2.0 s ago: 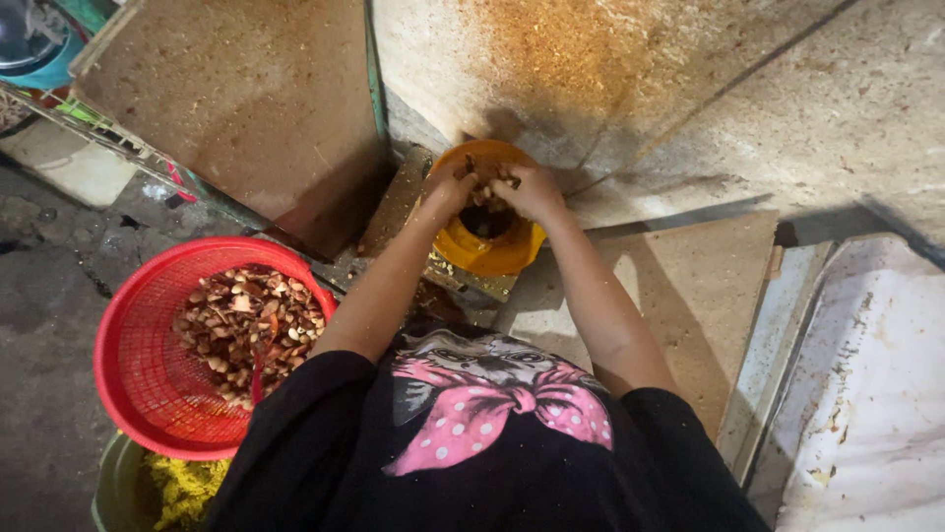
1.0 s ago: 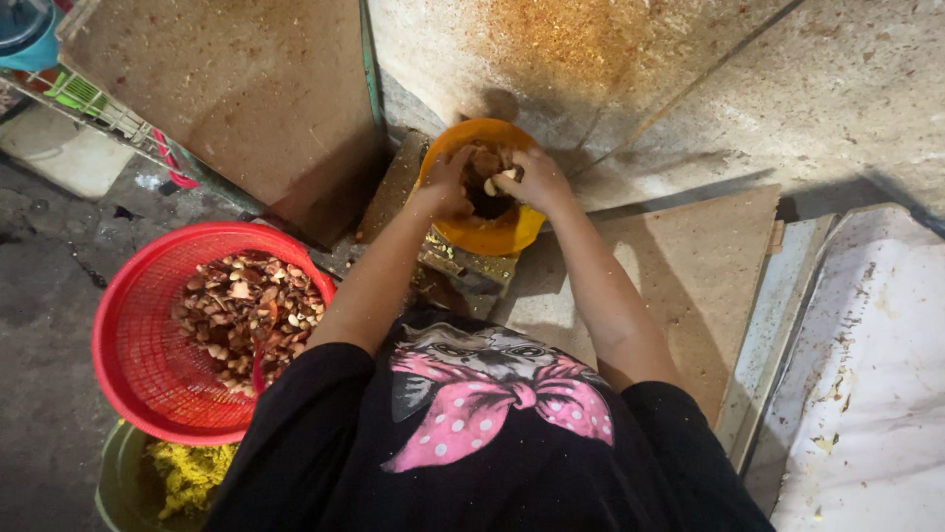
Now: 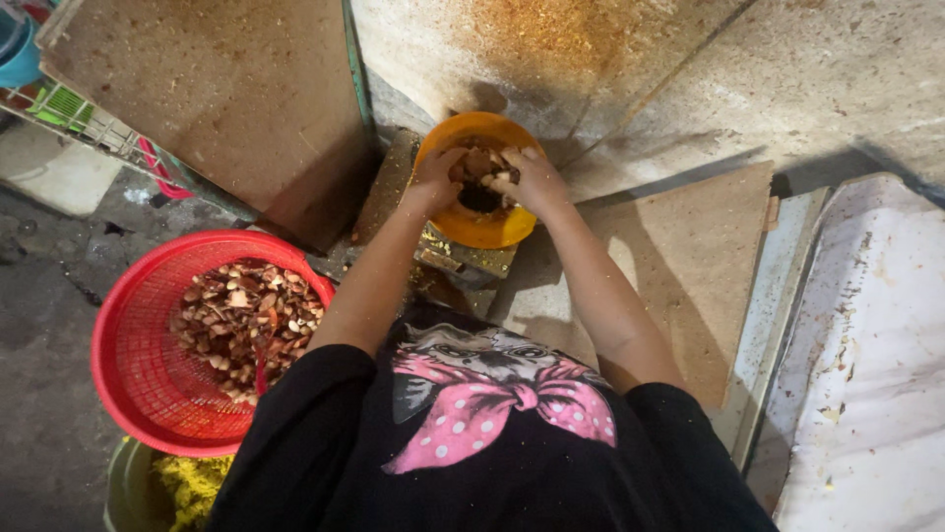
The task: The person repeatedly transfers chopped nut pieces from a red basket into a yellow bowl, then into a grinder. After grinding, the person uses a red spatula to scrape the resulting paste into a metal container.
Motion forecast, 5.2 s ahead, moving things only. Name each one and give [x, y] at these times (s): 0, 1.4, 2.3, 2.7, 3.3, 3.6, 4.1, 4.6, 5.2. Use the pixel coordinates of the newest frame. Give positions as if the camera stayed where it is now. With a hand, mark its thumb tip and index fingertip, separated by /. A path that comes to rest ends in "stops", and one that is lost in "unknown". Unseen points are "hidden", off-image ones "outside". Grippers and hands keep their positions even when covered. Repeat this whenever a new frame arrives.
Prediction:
handful of chopped nut pieces: [484, 167] [490, 168] [503, 137] [503, 141] [496, 138] [490, 140] [499, 142] [500, 140] [544, 193]
left hand: [461, 186]/[465, 145] [455, 170]/[454, 141] [464, 178]/[469, 158] [466, 206]/[474, 181] [468, 206]/[474, 189] [465, 214]/[484, 172] [475, 209]/[475, 189] [482, 196]/[480, 160] [470, 205]/[462, 140]
right hand: [488, 186]/[502, 153] [511, 215]/[522, 163] [522, 190]/[522, 166] [500, 186]/[505, 163] [501, 194]/[500, 178] [498, 200]/[495, 186] [509, 197]/[507, 182] [509, 176]/[521, 152] [564, 166]/[551, 173]

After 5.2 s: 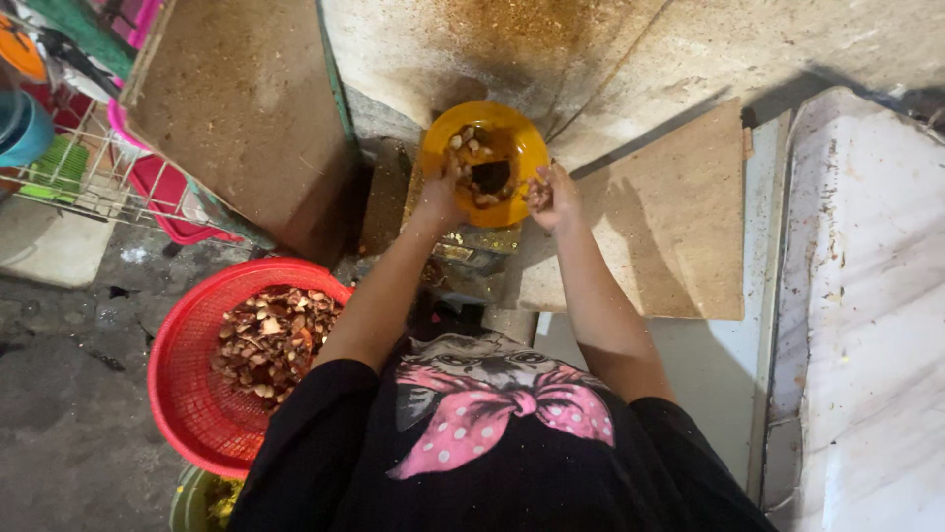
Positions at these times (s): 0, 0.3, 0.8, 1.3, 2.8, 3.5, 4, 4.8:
handful of chopped nut pieces: [537, 192] [537, 194] [521, 199] [501, 197] [475, 151] hidden hidden hidden
left hand: [467, 219]/[448, 156] [468, 210]/[450, 156] [475, 213]/[474, 176] [477, 217]/[483, 199] [484, 235]/[484, 218] [481, 202]/[477, 200] [476, 210]/[486, 204] [302, 372]/[270, 359]
right hand: [552, 162]/[540, 171] [556, 169]/[537, 176] [543, 176]/[526, 182] [513, 202]/[513, 188] [477, 158]/[471, 140] [540, 165]/[528, 156] [560, 176]/[565, 165] [561, 206]/[532, 218]

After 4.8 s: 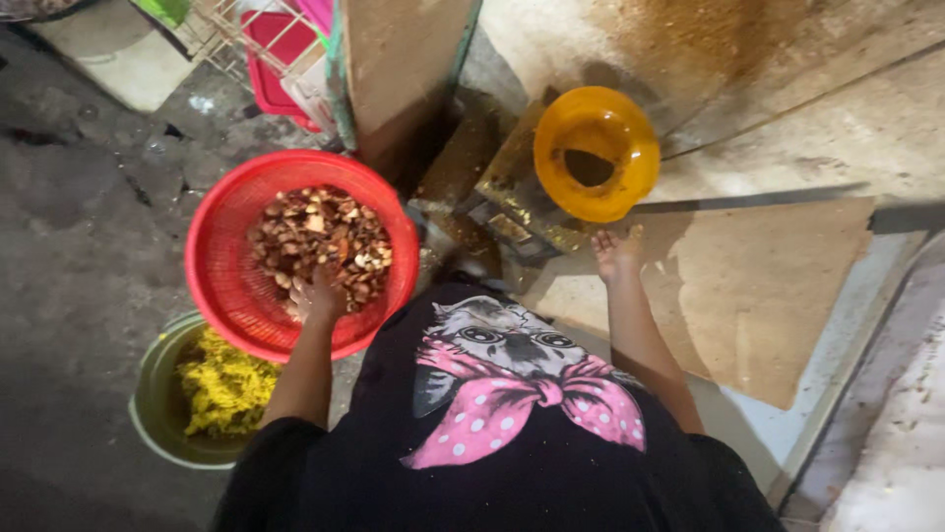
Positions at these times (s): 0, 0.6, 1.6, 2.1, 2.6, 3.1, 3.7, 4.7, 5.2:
yellow plastic bowl with a hole: [596, 154] [596, 154] [596, 154] [596, 154] [596, 154] [596, 154] [594, 159] [563, 119] [569, 117]
red spatula: [340, 263] [311, 249] [342, 226] [581, 216] [697, 258] [693, 243] [683, 260] [664, 217] [654, 194]
left hand: [340, 284]/[315, 260] [323, 287]/[296, 252] [337, 234]/[340, 245] [540, 241]/[537, 238] [419, 208]/[413, 139] [419, 144]/[430, 104] [562, 258]/[607, 190] [591, 194]/[589, 146] [556, 207]/[588, 158]
right hand: [645, 214]/[611, 217] [574, 255]/[561, 258] [482, 238]/[474, 248] [568, 216]/[569, 202] [687, 254]/[686, 245] [680, 244]/[679, 232] [669, 264]/[667, 257] [615, 157]/[619, 156] [652, 208]/[655, 187]

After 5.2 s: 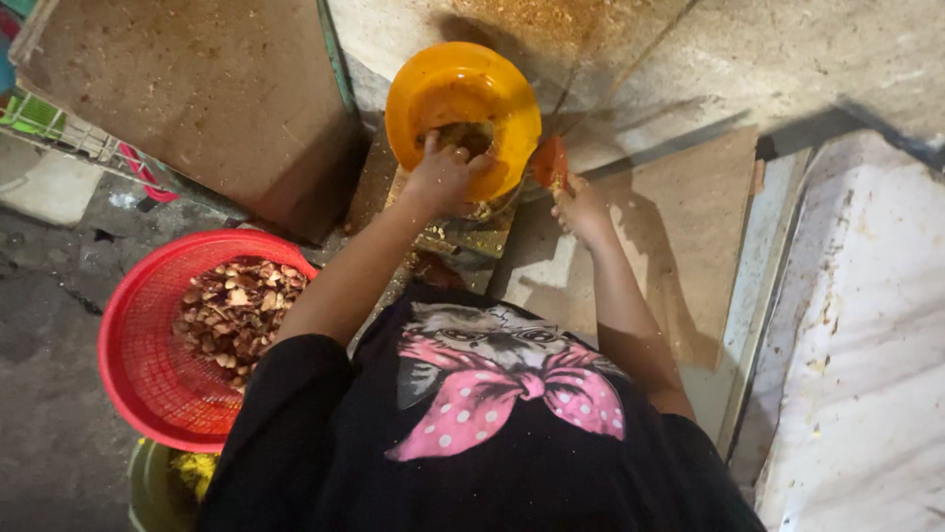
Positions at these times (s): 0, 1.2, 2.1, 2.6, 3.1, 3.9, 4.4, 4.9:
yellow plastic bowl with a hole: [462, 121] [449, 66] [432, 89] [437, 91] stops
red spatula: [555, 177] [580, 147] [506, 163] [496, 187] [491, 191] [506, 179] [510, 180] [516, 188]
left hand: [472, 209]/[488, 156] [486, 169]/[488, 110] [462, 176]/[471, 133] [450, 175]/[466, 136] [450, 173]/[465, 132] [454, 173]/[470, 130] stops
right hand: [557, 190]/[557, 170] [570, 164]/[583, 132] [529, 165]/[526, 158] [514, 198]/[513, 197] [497, 202]/[500, 205] [502, 197]/[509, 172] [507, 195]/[519, 170] [512, 197]/[530, 174]

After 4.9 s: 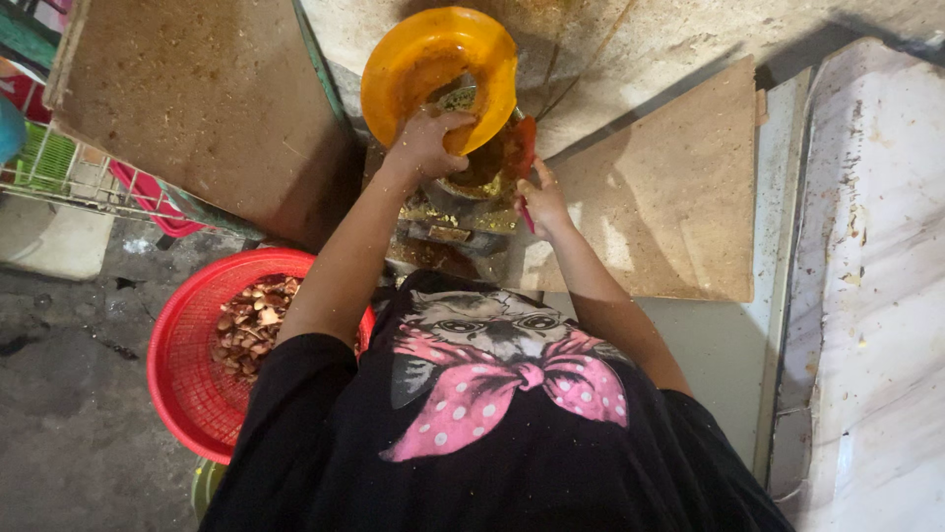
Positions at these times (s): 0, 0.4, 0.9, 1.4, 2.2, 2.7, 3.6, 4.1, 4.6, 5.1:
yellow plastic bowl with a hole: [439, 84] [441, 85] [428, 74] [437, 83] [436, 91] [436, 91] [427, 83] [415, 76] [429, 66] [432, 70]
red spatula: [523, 173] [525, 172] [517, 163] [519, 169] [519, 174] [521, 173] [533, 135] [501, 108] [492, 120] [515, 118]
left hand: [463, 163]/[472, 119] [463, 163]/[472, 117] [459, 145]/[460, 103] [465, 152]/[470, 113] [464, 158]/[468, 117] [462, 161]/[466, 120] [460, 153]/[460, 109] [455, 148]/[452, 101] [458, 140]/[462, 96] [460, 147]/[464, 101]
right hand: [520, 182]/[535, 157] [517, 182]/[534, 155] [517, 181]/[527, 145] [518, 186]/[527, 152] [514, 187]/[523, 154] [515, 188]/[526, 154] [537, 151]/[532, 137] [510, 114]/[498, 102] [508, 140]/[507, 142] [535, 130]/[538, 136]

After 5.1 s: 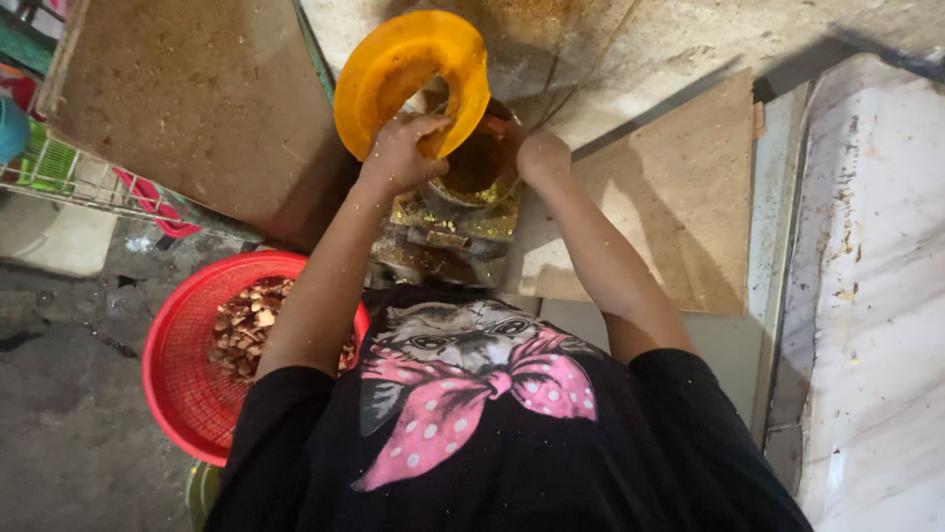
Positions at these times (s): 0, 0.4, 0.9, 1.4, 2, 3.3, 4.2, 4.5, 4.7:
red spatula: [503, 132] [500, 157] [502, 169] [498, 185] [485, 188] [501, 138] [509, 119] [494, 119] [485, 128]
left hand: [442, 166]/[445, 120] [442, 164]/[448, 118] [440, 161]/[444, 114] [444, 158]/[449, 112] [448, 157]/[452, 111] [444, 157]/[440, 118] [452, 148]/[455, 109] [444, 154]/[440, 110] [439, 149]/[430, 107]
right hand: [525, 145]/[528, 150] [517, 173]/[515, 173] [522, 178]/[521, 179] [504, 192]/[509, 195] [496, 194]/[477, 186] [506, 148]/[515, 146] [511, 137]/[511, 129] [490, 131]/[491, 126] [479, 138]/[480, 133]

